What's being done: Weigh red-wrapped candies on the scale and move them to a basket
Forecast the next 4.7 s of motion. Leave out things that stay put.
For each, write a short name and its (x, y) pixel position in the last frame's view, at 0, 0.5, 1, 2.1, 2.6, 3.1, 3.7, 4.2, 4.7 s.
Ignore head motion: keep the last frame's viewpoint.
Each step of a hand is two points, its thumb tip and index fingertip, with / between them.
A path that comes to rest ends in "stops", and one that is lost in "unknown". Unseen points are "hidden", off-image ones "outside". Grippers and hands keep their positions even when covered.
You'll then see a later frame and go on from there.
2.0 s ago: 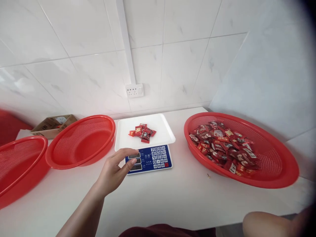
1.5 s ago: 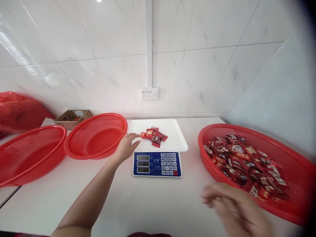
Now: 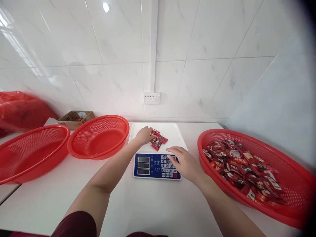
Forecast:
red and orange wrapped candy: (152, 134) (130, 123) (95, 140) stops
red and black wrapped candy: (157, 144) (157, 144) (156, 142) (105, 145) stops
red and white wrapped candy: hidden (155, 140) (155, 140) (155, 140) (155, 141) (127, 141) (98, 142) stops
small red wrapped candy: (156, 132) (156, 132) (156, 132) (156, 132) (156, 132) (156, 132) (156, 132) (134, 122) (112, 134)
left hand: (155, 135)/(152, 133) (130, 127)/(132, 121) (159, 147)/(155, 144) (141, 141)/(144, 136) (154, 144)/(159, 139) (136, 132)/(135, 126) (141, 129)/(144, 127) (132, 125)/(136, 119) (139, 166)/(139, 163)
right hand: (170, 154)/(165, 151) (171, 153)/(167, 149) (164, 144)/(159, 138) (164, 141)/(163, 138) (170, 143)/(167, 135) (165, 143)/(161, 133) (172, 154)/(169, 144) (201, 165)/(196, 155) (236, 182)/(228, 163)

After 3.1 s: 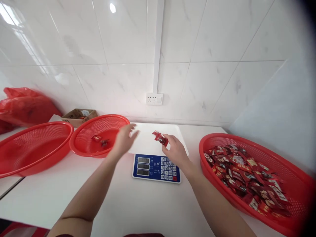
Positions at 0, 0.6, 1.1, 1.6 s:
red and white wrapped candy: (128, 141) (99, 140) stops
small red wrapped candy: (157, 134) (157, 134) (136, 122) (113, 134)
left hand: (137, 133)/(137, 127) (142, 130)/(146, 128) (133, 125)/(138, 120) (139, 166)/(139, 164)
right hand: (165, 145)/(162, 135) (172, 156)/(170, 146) (202, 169)/(197, 159) (238, 189)/(231, 169)

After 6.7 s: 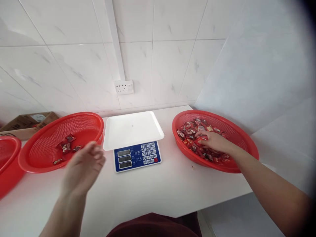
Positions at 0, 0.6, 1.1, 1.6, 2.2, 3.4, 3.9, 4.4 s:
red candy with dark label: hidden hidden hidden hidden (127, 129) (113, 132) stops
dark red candy with white lettering: hidden hidden hidden hidden (144, 184) (144, 184) (150, 178) (150, 177)
red candy with white label: hidden hidden hidden hidden (159, 151) hidden hidden (158, 144)
left hand: (102, 145)/(102, 148) (152, 177)/(151, 177) (154, 185)/(155, 183) (150, 170)/(153, 167) (124, 130)/(125, 126) (129, 141)/(129, 133) (158, 203)/(160, 186) (145, 190)/(155, 185)

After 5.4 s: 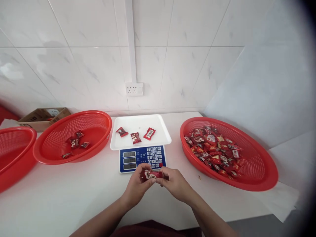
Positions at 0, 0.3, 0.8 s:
dark red candy with white lettering: (152, 175) (161, 138) (159, 139)
left hand: (155, 177)/(151, 169) (154, 179)/(154, 176) (157, 188)/(159, 187)
right hand: (155, 178)/(161, 184) (163, 143)/(161, 138) (200, 160)/(192, 146)

